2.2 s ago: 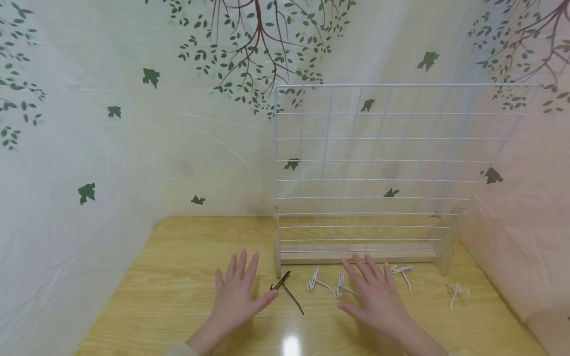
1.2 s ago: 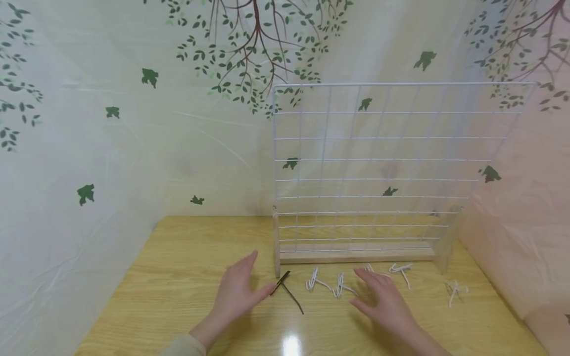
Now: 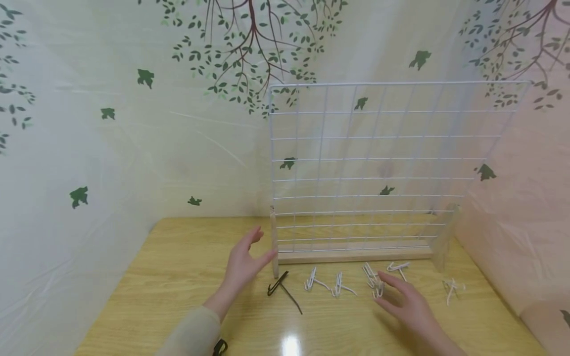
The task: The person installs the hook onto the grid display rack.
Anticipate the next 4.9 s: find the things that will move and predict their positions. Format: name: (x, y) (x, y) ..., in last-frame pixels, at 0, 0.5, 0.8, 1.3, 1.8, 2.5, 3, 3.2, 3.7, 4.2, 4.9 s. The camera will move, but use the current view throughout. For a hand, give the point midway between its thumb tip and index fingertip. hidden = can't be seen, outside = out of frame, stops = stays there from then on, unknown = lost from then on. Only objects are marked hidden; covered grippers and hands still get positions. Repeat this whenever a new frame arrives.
left hand: (269, 239) (270, 224) (270, 216) (270, 209) (272, 203) stops
right hand: (377, 287) (388, 288) (389, 289) (390, 290) (389, 290) (388, 291) stops

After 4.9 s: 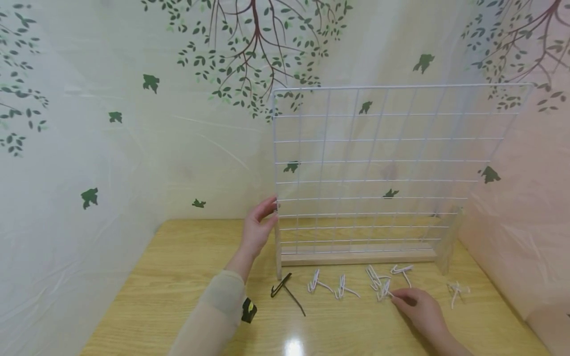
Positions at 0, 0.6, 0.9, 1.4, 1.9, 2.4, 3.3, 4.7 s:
white metal hook: (385, 290) (392, 276) (390, 270) (383, 261) (374, 255) (365, 249) (344, 235) (323, 199)
right hand: (393, 298) (398, 284) (398, 277) (392, 269) (383, 262) (374, 255) (354, 240) (330, 205)

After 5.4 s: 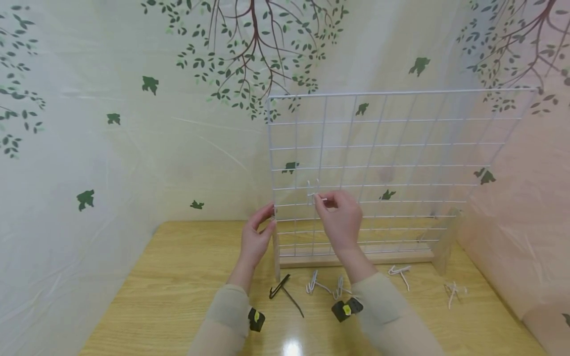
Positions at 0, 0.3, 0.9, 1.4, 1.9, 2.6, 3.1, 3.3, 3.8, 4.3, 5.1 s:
right hand: (319, 197) (316, 200) (313, 202) (314, 204) (315, 211) (319, 234) (320, 247) (323, 249) (330, 261) (338, 276) (348, 290)

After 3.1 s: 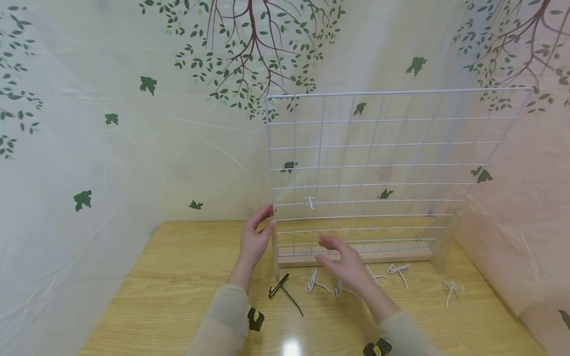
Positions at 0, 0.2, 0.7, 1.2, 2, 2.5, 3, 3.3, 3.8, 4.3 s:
right hand: (318, 246) (321, 248) (329, 260) (336, 275) (347, 288) stops

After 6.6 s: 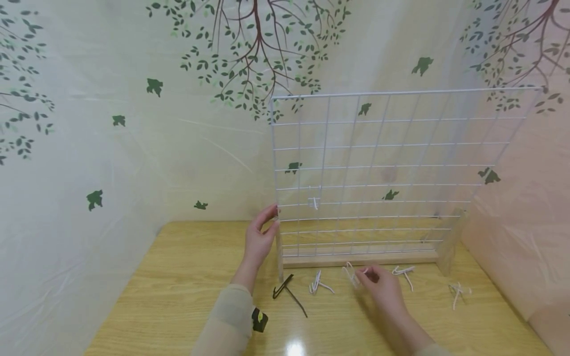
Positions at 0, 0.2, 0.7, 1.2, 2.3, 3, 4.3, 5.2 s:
white metal hook: (351, 274) (352, 271) (351, 262) (347, 250) (342, 223) (345, 208) (338, 193) (336, 201)
right hand: (359, 273) (360, 269) (358, 261) (355, 251) (350, 224) (354, 209) (343, 195) (337, 207)

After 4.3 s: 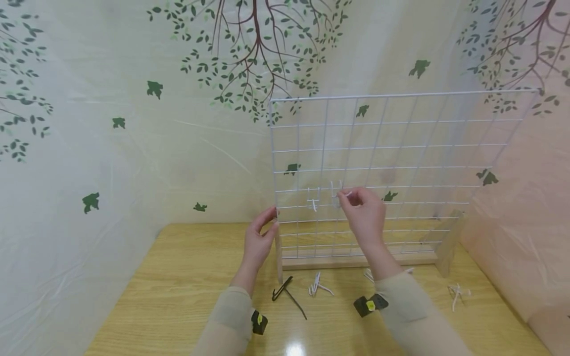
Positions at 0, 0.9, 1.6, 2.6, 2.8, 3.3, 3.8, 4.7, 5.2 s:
right hand: (342, 196) (335, 209) (335, 224) (333, 248) (332, 252) (329, 263) (326, 269) (323, 279) (323, 281)

